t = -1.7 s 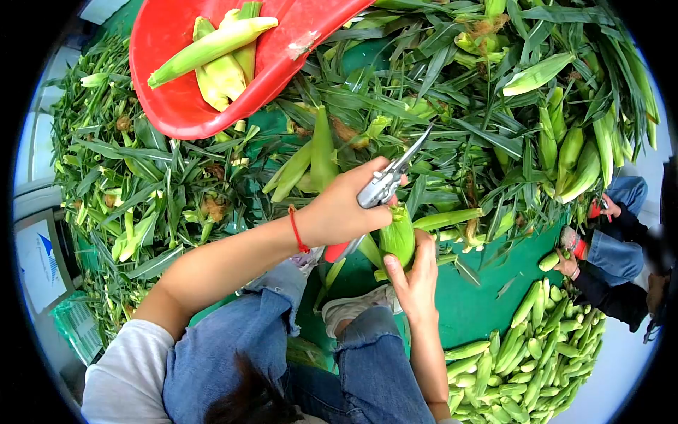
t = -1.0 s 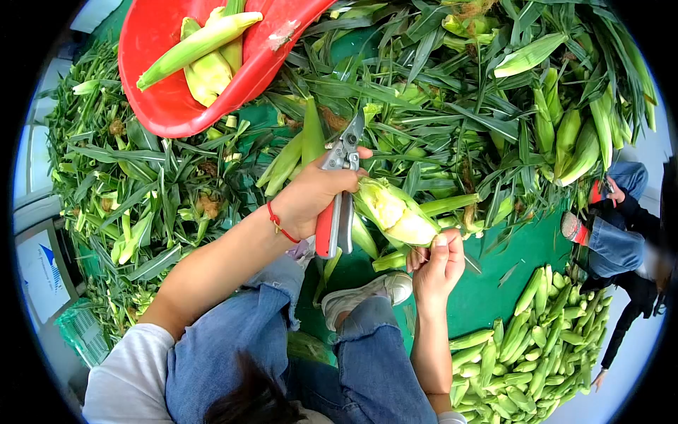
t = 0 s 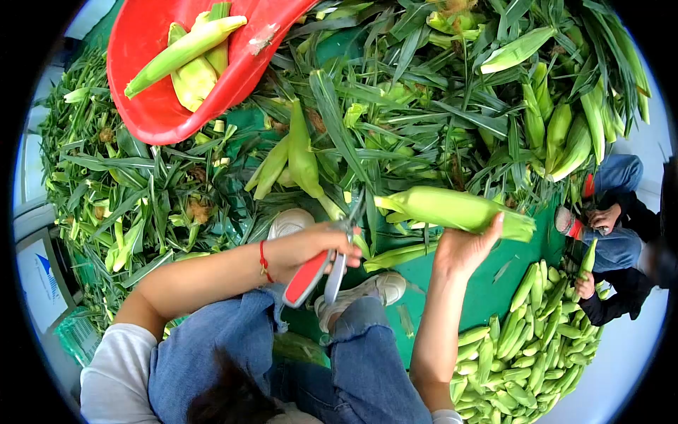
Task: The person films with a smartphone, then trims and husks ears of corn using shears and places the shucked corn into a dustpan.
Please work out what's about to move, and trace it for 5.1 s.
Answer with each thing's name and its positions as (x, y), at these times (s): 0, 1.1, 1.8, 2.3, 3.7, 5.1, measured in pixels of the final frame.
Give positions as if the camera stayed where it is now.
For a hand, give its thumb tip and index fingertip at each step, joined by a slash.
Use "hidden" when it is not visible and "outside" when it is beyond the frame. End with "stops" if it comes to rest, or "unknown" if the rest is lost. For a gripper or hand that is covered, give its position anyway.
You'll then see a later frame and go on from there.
red-handled pruning shears: (339, 242) (195, 90) (319, 171) (363, 226) (367, 244) (365, 200)
short green ear of corn: (453, 210) (197, 1) (196, 39) stops
plump green ear of corn: hidden (496, 202) (402, 243) (433, 223) (429, 237) (413, 226)
left hand: (352, 248)/(359, 231) (169, 70)/(221, 48) (344, 219)/(354, 163) (368, 255)/(378, 214) (372, 276)/(392, 234) (385, 225)/(388, 186)
right hand: (505, 216)/(490, 199) (494, 212)/(486, 213) (439, 283)/(455, 254) (476, 222)/(456, 201) (464, 222)/(452, 207) (405, 249)/(411, 214)

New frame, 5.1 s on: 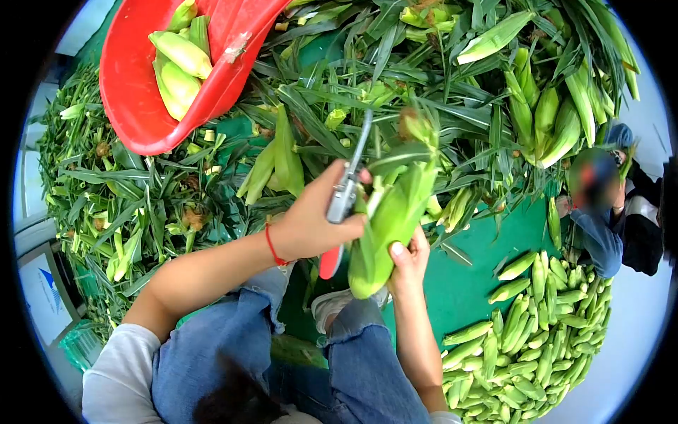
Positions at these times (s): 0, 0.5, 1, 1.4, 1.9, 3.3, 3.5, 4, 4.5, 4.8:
red-handled pruning shears: (343, 196) (283, 179) (334, 244) (347, 232) (334, 199) (341, 197) (326, 216) (168, 116) (293, 187) (319, 203)
plump green ear of corn: (394, 220) (403, 236) (430, 218) (396, 222) (402, 244) (372, 223) (381, 215) (165, 84) (155, 108) (155, 108)
long green ear of corn: hidden hidden hidden hidden hidden hidden hidden hidden (410, 252) (408, 184)
left hand: (364, 219)/(365, 181) (313, 221)/(324, 155) (323, 267)/(347, 207) (340, 250)/(360, 200) (346, 221)/(360, 174) (356, 231)/(367, 190) (342, 252)/(337, 197) (129, 91)/(155, 75) (311, 212)/(317, 170) (355, 237)/(344, 184)
right hand: (387, 244)/(395, 209) (443, 224)/(421, 203) (414, 238)/(442, 209) (396, 251)/(420, 214) (410, 235)/(403, 210) (356, 233)/(372, 207) (419, 218)/(393, 193) (411, 201)/(430, 176) (400, 277)/(438, 243) (390, 261)/(420, 225)

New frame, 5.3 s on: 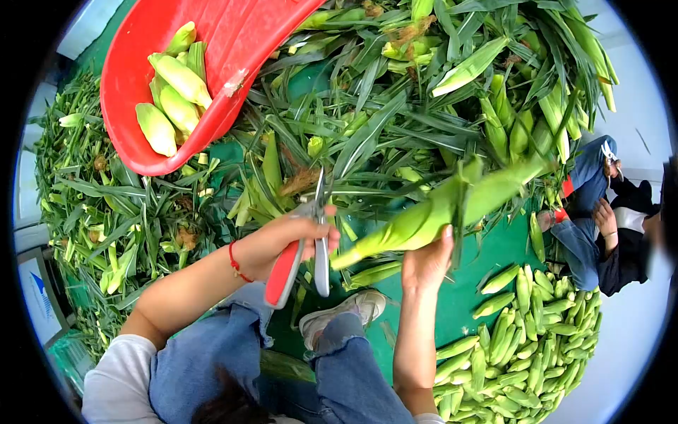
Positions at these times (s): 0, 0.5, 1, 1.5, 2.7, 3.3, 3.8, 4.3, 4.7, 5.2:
red-handled pruning shears: (314, 228) (343, 258) (346, 251) (298, 265) (316, 227) (315, 252) (335, 257) (365, 246) (217, 213) (187, 252)
long green ear of corn: (440, 215) (444, 245) (420, 227) (441, 236) (395, 245) (365, 245) (374, 276) (443, 278) (437, 267) (206, 64)
bunch of loose corn husks and leaves: hidden hidden hidden hidden hidden (306, 199) (306, 199) (297, 196) (210, 190) (194, 206)
left hand: (325, 233)/(337, 217) (352, 274)/(361, 251) (343, 274)/(356, 229) (304, 241)/(318, 251) (313, 252)/(332, 206) (311, 274)/(325, 236) (336, 276)/(354, 227) (337, 249)/(361, 228) (216, 226)/(217, 203) (196, 271)/(187, 238)
right hand: (452, 227)/(441, 205) (448, 246)/(447, 224) (431, 241)/(428, 221) (464, 240)/(453, 218) (392, 255)/(398, 235) (371, 278)/(388, 243) (393, 258)/(352, 264) (456, 268)/(434, 259) (454, 259)/(426, 244) (225, 95)/(239, 72)

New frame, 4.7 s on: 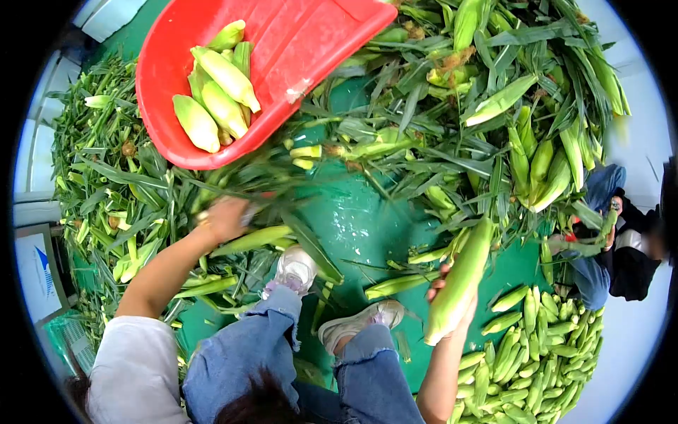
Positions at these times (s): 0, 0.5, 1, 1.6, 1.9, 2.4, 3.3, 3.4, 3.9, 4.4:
red-handled pruning shears: (250, 214) (218, 250) (359, 257) (375, 220) (383, 217) (375, 291) (385, 254) (377, 253) (337, 239) (370, 187)
long green ear of corn: (460, 281) (255, 66) stops
thick green ear of corn: hidden hidden (461, 238) (411, 228) (460, 248) (458, 264) (420, 253) (418, 254) (444, 273) (421, 279)
bunch of loose corn husks and leaves: (249, 191) (237, 205) stops
left hand: (248, 227)/(250, 204) (225, 269)/(220, 236) (365, 284)/(369, 246) (396, 251)/(398, 214) (396, 250)/(392, 213) (391, 292)/(394, 274) (377, 275)/(395, 230) (371, 272)/(390, 231) (353, 252)/(361, 226) (394, 190)/(391, 180)
right hand: (478, 274)/(454, 259) (300, 102)/(309, 81) (460, 232)/(455, 237) (419, 275)/(412, 257) (482, 244)/(475, 235) (485, 267)/(484, 256) (414, 281)/(438, 254) (414, 284)/(437, 256) (456, 271)/(442, 252) (454, 263)/(413, 262)

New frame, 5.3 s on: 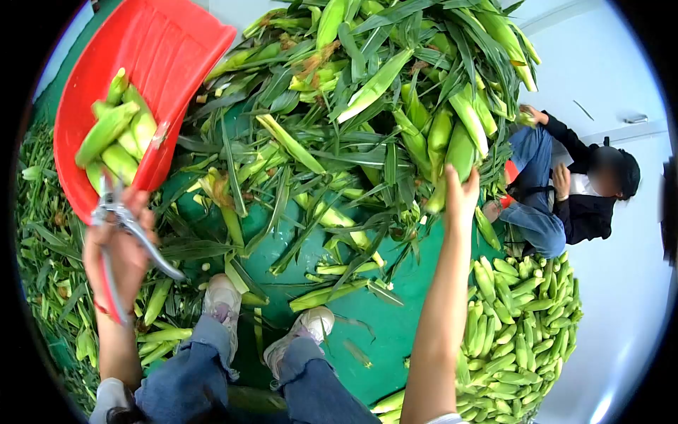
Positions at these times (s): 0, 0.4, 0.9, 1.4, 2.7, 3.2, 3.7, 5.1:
red-handled pruning shears: (117, 217) (258, 255) (254, 226) (269, 220) (286, 278) (210, 249) (269, 278) (228, 274)
thick green ear of corn: (106, 134) (98, 153) stops
large leafy ear of corn: (459, 157) (290, 256) (279, 239) (296, 218) (354, 250) (358, 275) (311, 249) (432, 395)
left hand: (105, 222)/(132, 187) (279, 264)/(284, 239) (278, 230)/(274, 216) (289, 237)/(283, 212) (290, 299)/(296, 265) (229, 257)/(229, 232) (268, 297)/(274, 252) (234, 286)/(246, 252)
right hand: (447, 169)/(464, 165) (297, 319)/(297, 289) (288, 292)/(292, 257) (293, 252)/(317, 232) (366, 263)/(364, 241) (397, 257)/(362, 242) (316, 277)/(334, 266) (450, 400)/(435, 383)

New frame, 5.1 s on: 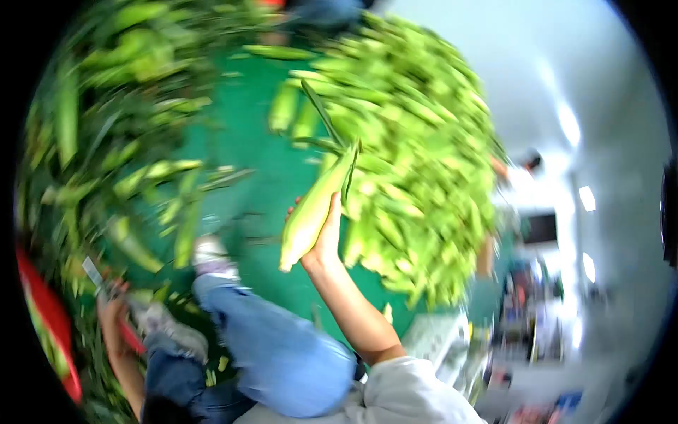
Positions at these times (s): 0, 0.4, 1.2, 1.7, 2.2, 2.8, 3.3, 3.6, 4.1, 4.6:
red-handled pruning shears: (109, 297) (105, 324) hidden hidden hidden (111, 357) (114, 276) (94, 267) (112, 269) (127, 278)
large leafy ear of corn: (316, 209) (477, 349) (438, 357) (432, 366) (414, 357) hidden hidden hidden hidden hidden
slender green ear of corn: hidden hidden hidden hidden hidden hidden (117, 155) (151, 237) (121, 214) (130, 196)
white plastic crate: (436, 341) (436, 341) (438, 355) (441, 360) (423, 354) hidden hidden hidden hidden hidden
left hand: (114, 298)/(105, 271) (94, 308)/(91, 293) (131, 347)/(122, 331) (165, 349)/(155, 333) (121, 348)/(113, 333) (130, 366)/(100, 340) (125, 282)/(105, 258) (112, 276)/(87, 251) (125, 273)/(101, 252) (126, 273)/(131, 256)
right hand: (338, 197)/(310, 197) (484, 350)/(478, 342) (431, 358)/(434, 362) (424, 358)/(426, 356) (392, 362)/(396, 351) (232, 256)/(226, 247) (134, 171)/(145, 151) (176, 207)/(148, 199) (121, 191)/(121, 192) (130, 184)/(128, 173)

